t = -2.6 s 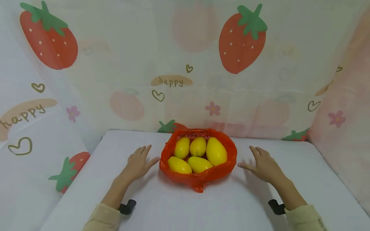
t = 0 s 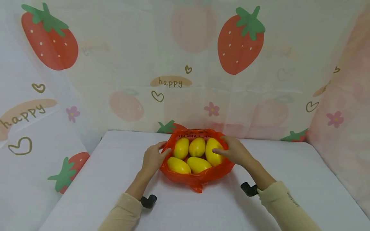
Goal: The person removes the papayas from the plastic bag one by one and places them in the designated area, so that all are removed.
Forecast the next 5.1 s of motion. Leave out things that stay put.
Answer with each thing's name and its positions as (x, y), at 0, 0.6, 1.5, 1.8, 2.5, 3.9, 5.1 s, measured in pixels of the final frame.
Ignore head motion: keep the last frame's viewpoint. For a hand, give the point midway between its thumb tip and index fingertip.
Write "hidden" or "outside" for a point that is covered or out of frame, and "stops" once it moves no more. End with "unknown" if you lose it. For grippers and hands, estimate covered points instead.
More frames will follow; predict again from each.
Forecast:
right hand: (213, 142) (209, 144) (208, 148) (208, 148) (208, 149) (207, 143) (210, 139)

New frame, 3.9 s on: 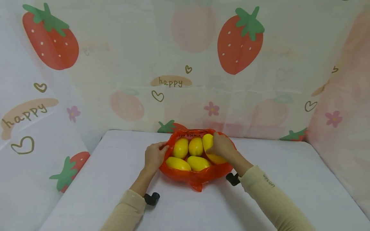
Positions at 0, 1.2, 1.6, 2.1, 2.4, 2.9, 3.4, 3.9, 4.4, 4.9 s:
large yellow papaya: (214, 149) (218, 145) (220, 144) (223, 141) (227, 141) (233, 139) (242, 138) (247, 138) (251, 141) (251, 144)
right hand: (207, 142) (210, 138) (212, 137) (216, 134) (219, 134) (225, 132) (232, 131) (238, 131) (241, 134) (241, 137)

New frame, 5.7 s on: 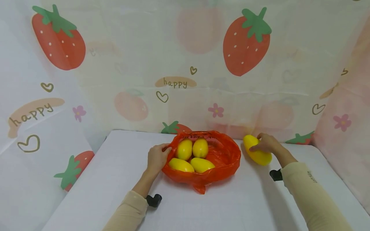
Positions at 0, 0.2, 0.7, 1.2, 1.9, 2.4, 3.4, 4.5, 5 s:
right hand: (246, 143) (246, 144) (246, 144) (247, 142) (247, 133) (241, 133) (225, 131) (208, 143) (202, 149)

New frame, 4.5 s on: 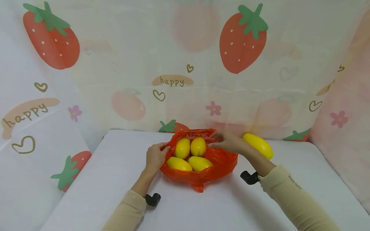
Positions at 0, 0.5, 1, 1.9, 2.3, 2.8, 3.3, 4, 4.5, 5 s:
small yellow papaya: (200, 164) (200, 164) (200, 164) (200, 165) (200, 165) (200, 164) (203, 161) (206, 156) (209, 153) (211, 149)
right hand: (205, 141) (200, 148) (197, 156) (196, 162) (196, 162) (197, 160) (200, 155) (202, 151) (204, 148) (206, 144)

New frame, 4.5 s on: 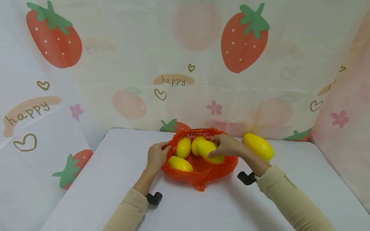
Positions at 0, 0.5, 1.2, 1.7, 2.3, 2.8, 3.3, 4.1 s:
small yellow papaya: (210, 152) (212, 148) (217, 143) (224, 141) (231, 138) (236, 136) (243, 134) (256, 129)
right hand: (205, 147) (207, 144) (212, 140) (219, 138) (225, 134) (230, 131) (236, 130) (249, 126)

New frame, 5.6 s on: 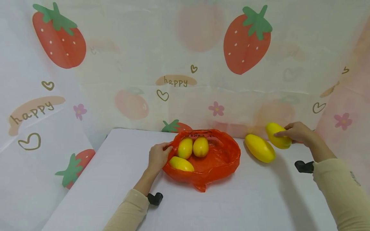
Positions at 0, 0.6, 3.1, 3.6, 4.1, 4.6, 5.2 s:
small yellow papaya: (279, 136) (280, 138) hidden (282, 151) stops

